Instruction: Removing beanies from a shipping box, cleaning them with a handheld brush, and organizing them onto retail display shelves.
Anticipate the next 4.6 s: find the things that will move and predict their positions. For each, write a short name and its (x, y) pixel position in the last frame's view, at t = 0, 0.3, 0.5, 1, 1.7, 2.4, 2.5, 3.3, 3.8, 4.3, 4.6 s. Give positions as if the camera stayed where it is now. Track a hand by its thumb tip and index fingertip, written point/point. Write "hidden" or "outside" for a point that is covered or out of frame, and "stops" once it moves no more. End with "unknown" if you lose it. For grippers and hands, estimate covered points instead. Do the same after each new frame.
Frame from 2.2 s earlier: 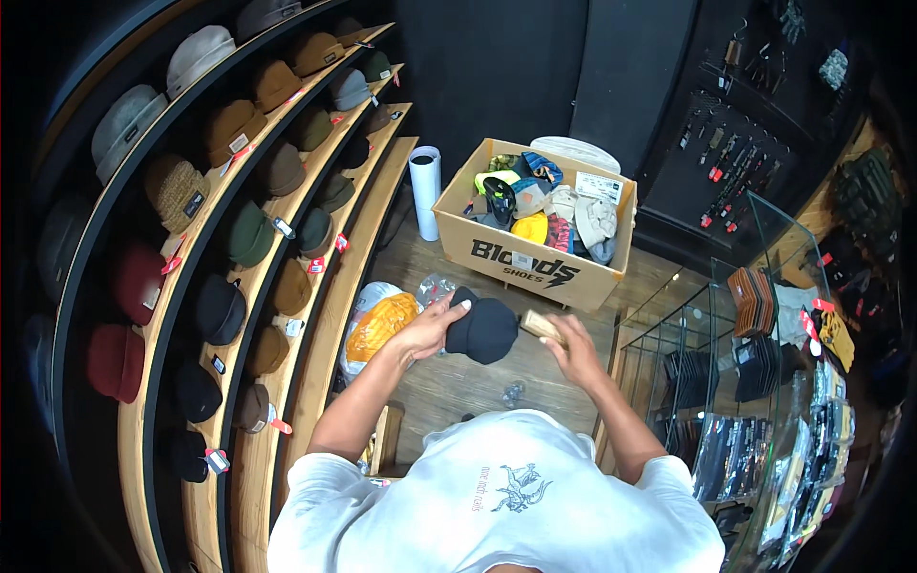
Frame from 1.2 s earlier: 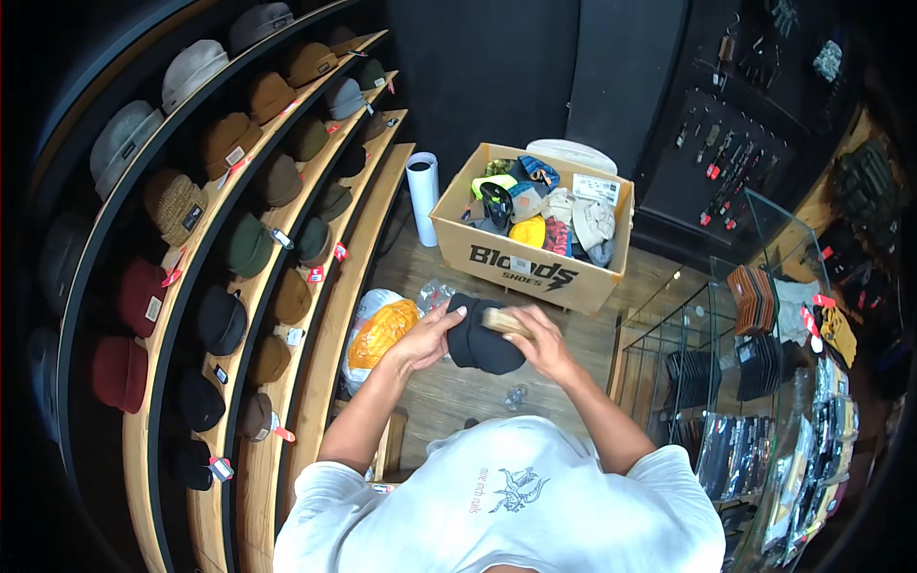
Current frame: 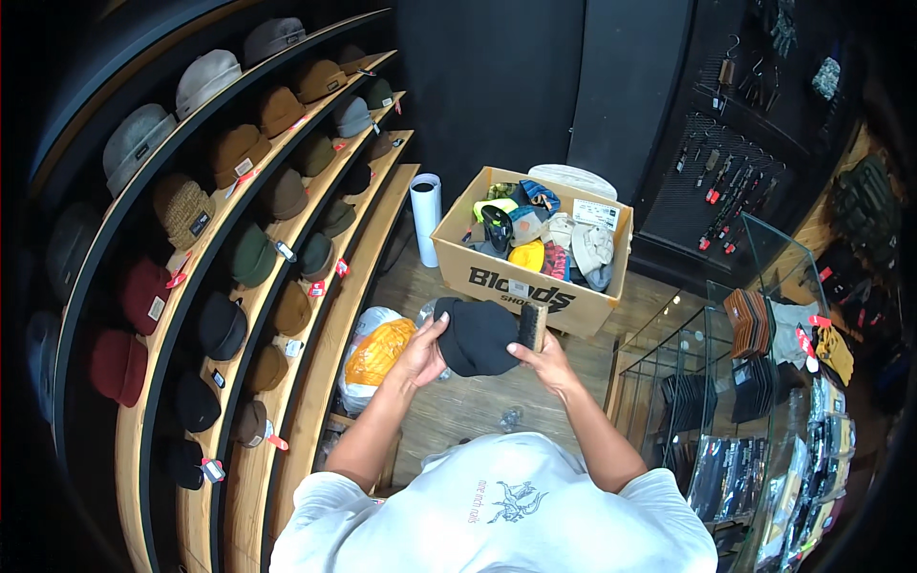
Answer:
black beanie with white label: (477, 337) (499, 330) (511, 311) (492, 314) (479, 312) (487, 310) (490, 311) (485, 325) (481, 328) (477, 326) (468, 335)
wooden hand brush: (533, 325) (551, 292) (529, 295) (573, 293) (541, 317) (563, 307) (572, 302) (558, 311) (547, 305) (486, 350) (518, 333)
left hand: (447, 316)/(462, 307) (446, 326)/(450, 322) (460, 327)/(468, 323) (461, 301)/(481, 299) (472, 300)/(480, 297) (464, 305)/(464, 297) (439, 300)/(456, 288) (434, 310)/(478, 304) (464, 323)/(485, 323) (460, 337)/(472, 330) (463, 364)/(471, 339)
right hand: (512, 344)/(520, 333) (523, 306)/(536, 293) (503, 309)/(521, 290) (540, 312)/(552, 301) (519, 324)/(516, 326) (538, 308)/(541, 298) (544, 302)/(544, 294) (531, 308)/(534, 305) (537, 315)/(554, 314) (490, 366)/(493, 338) (517, 350)/(524, 325)

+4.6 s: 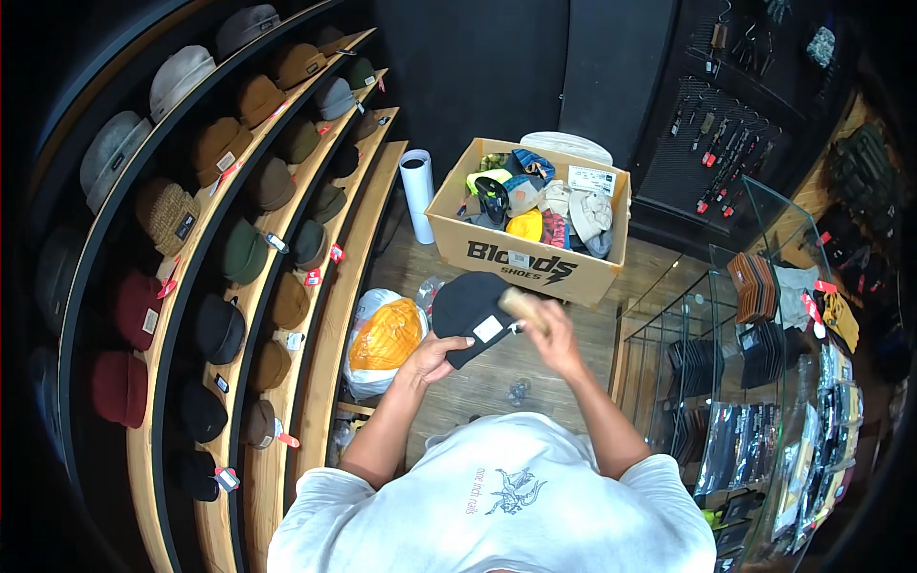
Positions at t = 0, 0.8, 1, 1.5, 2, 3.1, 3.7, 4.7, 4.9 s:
black beanie with white label: (471, 314) (501, 318) (533, 321) (654, 287) (679, 291) (454, 347) (406, 409) (371, 472) (366, 467)
wooden hand brush: (523, 308) (547, 321) (622, 317) (808, 335) (815, 342) hidden hidden hidden hidden
left hand: (470, 344)/(475, 317) (492, 348)/(508, 317) (514, 343)/(530, 312) (634, 273)/(646, 275) (655, 271)/(668, 275) (420, 354)/(436, 359) (385, 420)/(402, 403) (384, 479)/(384, 476) (370, 472)/(374, 464)
right hand: (523, 325)/(528, 299) (547, 338)/(550, 310) (610, 331)/(619, 309) (776, 333)/(795, 330) (788, 351)/(812, 342) (475, 340)/(477, 324) (438, 426)/(426, 397) (385, 481)/(372, 467) (392, 472)/(382, 458)

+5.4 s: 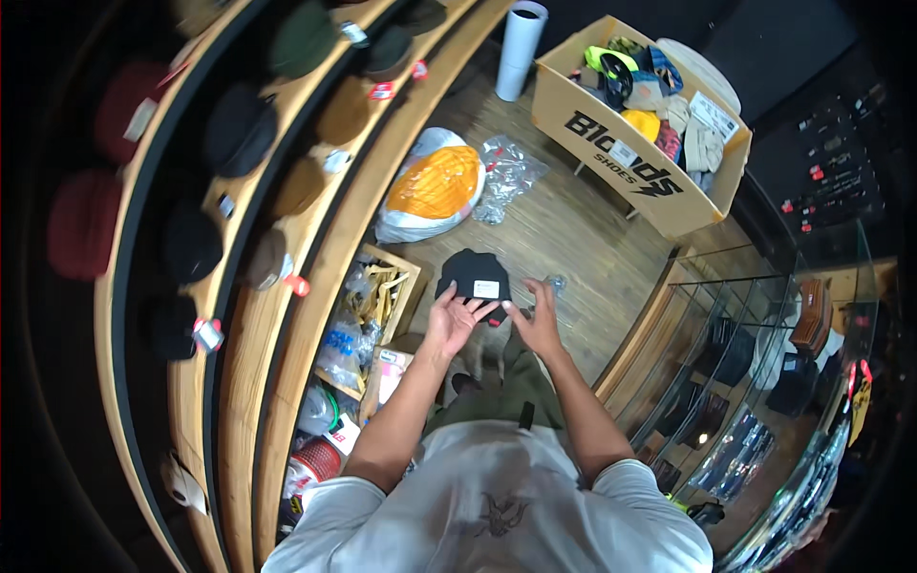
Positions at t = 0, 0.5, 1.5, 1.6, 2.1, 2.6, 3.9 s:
black beanie with white label: (474, 281) (513, 256) (552, 251) (552, 242) (586, 204) (604, 146) (568, 120)
left hand: (453, 282)/(472, 275) (497, 258)/(510, 255) (529, 250)/(550, 252) (531, 248)/(554, 249) (512, 243)/(541, 237) (530, 177)/(551, 186) (592, 137)/(565, 68)
right hand: (508, 306)/(524, 284) (539, 309)/(559, 296) (544, 284)/(547, 277) (551, 273)/(551, 263) (596, 225)/(589, 209) (620, 166)/(605, 145) (566, 113)/(546, 104)

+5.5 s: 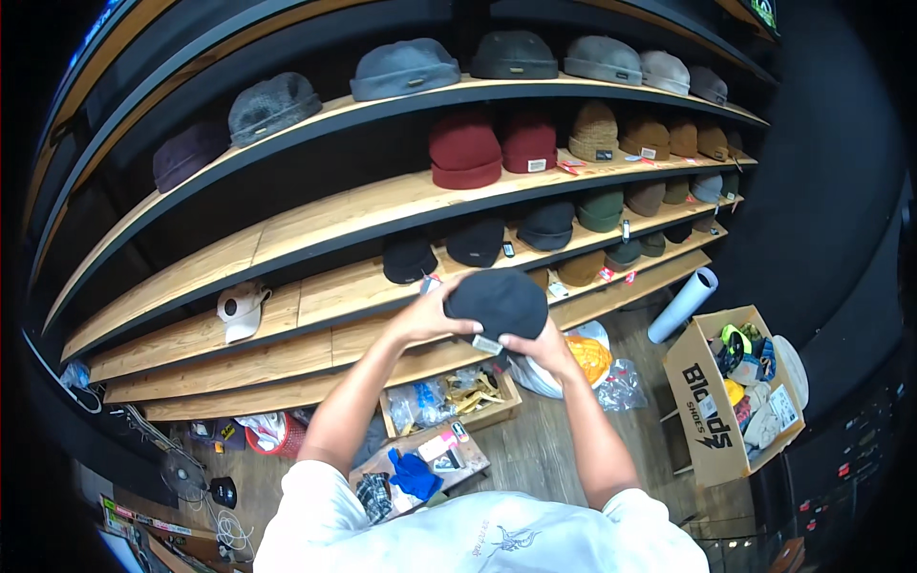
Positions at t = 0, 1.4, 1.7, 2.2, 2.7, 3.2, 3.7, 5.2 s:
black beanie with white label: (497, 307) (380, 184) (374, 182) (381, 180) (386, 177) (385, 185) (384, 186) (413, 121)
left hand: (481, 330)/(477, 271) (367, 194)/(364, 165) (373, 199)/(362, 165) (386, 203)/(385, 192) (389, 199)/(389, 190) (377, 192)/(365, 174) (378, 190)/(375, 173) (410, 164)/(396, 111)
right hand: (504, 340)/(516, 293) (399, 202)/(429, 168) (409, 235)/(419, 216) (408, 220)/(407, 214) (423, 207)/(428, 203) (417, 204)/(434, 182) (400, 190)/(438, 168) (452, 166)/(487, 113)

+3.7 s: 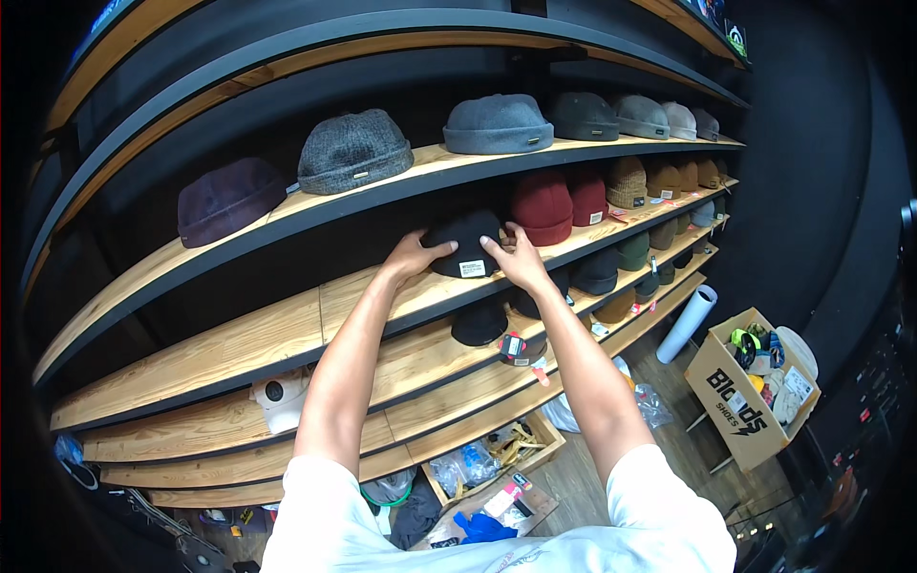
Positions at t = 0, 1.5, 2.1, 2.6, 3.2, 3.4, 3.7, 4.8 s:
black beanie with white label: (466, 245) (565, 184) (648, 17) (614, 26) (594, 21) (592, 22) (592, 23) (608, 26)
left hand: (454, 250)/(437, 231) (555, 224)/(529, 168) (636, 19)/(615, 10) (618, 31)/(569, 8) (578, 29)/(555, 6) (576, 9)/outside (579, 13)/(563, 8) (607, 9)/outside
right hand: (479, 249)/(506, 225) (581, 225)/(603, 176) (653, 27)/(659, 16) (628, 38)/(627, 30) (616, 34)/(617, 29) (612, 27)/(613, 27) (610, 14)/(608, 25) (647, 30)/(640, 32)

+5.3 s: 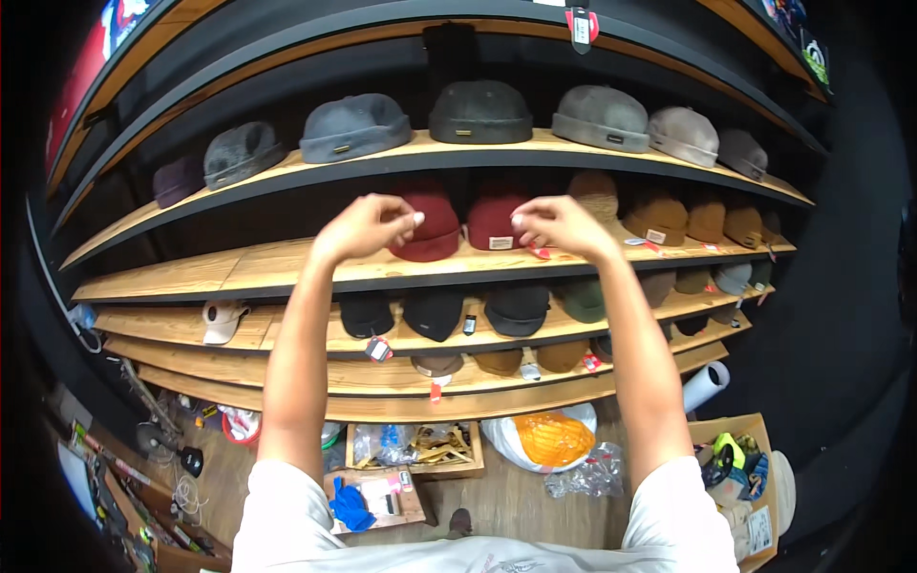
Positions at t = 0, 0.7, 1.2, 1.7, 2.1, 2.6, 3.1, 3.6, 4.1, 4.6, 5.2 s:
black beanie with white label: (533, 3) (533, 3) (533, 3) (533, 3) (533, 3) (533, 3) outside outside outside outside outside
red ribbed cuffed beanie: (426, 225) (402, 229) (393, 233) (443, 234) (476, 172) outside (639, 2) outside outside stops
left hand: (419, 217)/(411, 223) (372, 220)/(364, 212) (390, 229)/(383, 213) (407, 246)/(393, 202) (451, 190)/(454, 151) outside (522, 1)/outside outside (567, 9)/(572, 2) (529, 6)/outside outside
right hand: (515, 217)/(514, 216) (424, 225)/(446, 212) (400, 243)/(417, 219) (452, 247)/(449, 228) (523, 188)/(528, 159) (676, 19)/(699, 2) (656, 22)/(665, 4) (646, 24)/(656, 3) (587, 28)/(590, 1) (599, 9)/(591, 4) (577, 6)/(579, 14)

